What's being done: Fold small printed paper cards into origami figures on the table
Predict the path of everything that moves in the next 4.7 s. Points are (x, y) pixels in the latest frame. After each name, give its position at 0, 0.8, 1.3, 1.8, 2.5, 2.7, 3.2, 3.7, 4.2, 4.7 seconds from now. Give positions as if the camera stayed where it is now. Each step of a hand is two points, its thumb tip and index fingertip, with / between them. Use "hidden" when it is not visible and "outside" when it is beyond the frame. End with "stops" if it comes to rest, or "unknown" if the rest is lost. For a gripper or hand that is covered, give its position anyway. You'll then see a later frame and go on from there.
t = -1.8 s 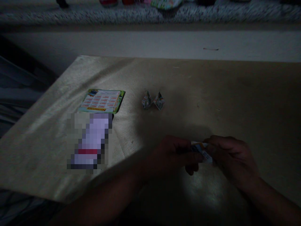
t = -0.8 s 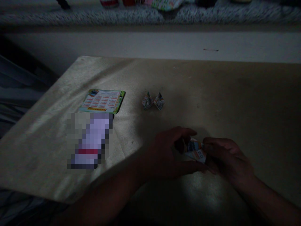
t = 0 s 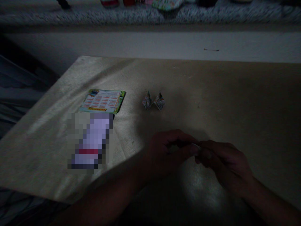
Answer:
partly folded printed paper card: (196, 148) (196, 146) (191, 140) (192, 141) (191, 148) (194, 147) (189, 143) (192, 145) (191, 140) (190, 134)
left hand: (200, 151)/(199, 145) (198, 148)/(197, 157) (194, 138)/(189, 149) (196, 147)/(183, 157) (195, 140)/(188, 155) (196, 142)/(190, 157) (193, 134)/(194, 158) (195, 139)/(195, 159) (194, 136)/(193, 156) (189, 129)/(183, 145)
right hand: (199, 152)/(197, 163) (199, 148)/(199, 166) (199, 136)/(196, 154) (195, 137)/(196, 155) (192, 142)/(195, 159) (196, 141)/(200, 160) (192, 139)/(194, 156) (192, 139)/(194, 156) (192, 140)/(193, 157) (192, 140)/(191, 147)

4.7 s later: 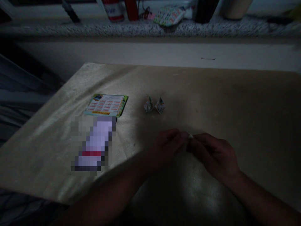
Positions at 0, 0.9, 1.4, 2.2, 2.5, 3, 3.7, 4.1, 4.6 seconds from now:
partly folded printed paper card: (189, 137) (190, 141) (191, 157) (202, 138) (208, 144) (196, 144) (193, 153) (194, 162) (193, 168)
left hand: (188, 132)/(182, 147) (190, 140)/(188, 147) (193, 149)/(186, 161) (191, 146)/(190, 152) (204, 165)/(203, 170) (193, 145)/(192, 149) (197, 150)/(197, 160) (201, 158)/(200, 170) (203, 164)/(205, 173)
right hand: (191, 142)/(190, 149) (190, 144)/(191, 153) (191, 152)/(191, 165) (214, 128)/(209, 133) (215, 129)/(209, 135) (201, 138)/(198, 138) (192, 153)/(197, 164) (196, 154)/(198, 171) (198, 155)/(201, 171)

